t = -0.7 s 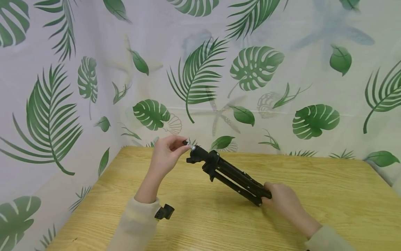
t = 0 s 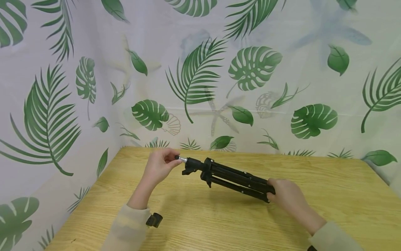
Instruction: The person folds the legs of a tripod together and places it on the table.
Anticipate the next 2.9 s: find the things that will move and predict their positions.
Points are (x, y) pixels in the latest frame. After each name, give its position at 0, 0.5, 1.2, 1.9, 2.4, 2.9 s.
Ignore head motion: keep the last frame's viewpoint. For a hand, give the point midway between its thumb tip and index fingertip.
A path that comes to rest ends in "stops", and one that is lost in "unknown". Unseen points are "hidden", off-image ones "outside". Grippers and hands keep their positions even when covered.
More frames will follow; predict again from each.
black folded tripod: (228, 176) (229, 179) (229, 183) (227, 185) stops
left hand: (189, 156) (189, 165) (191, 175) (190, 179) stops

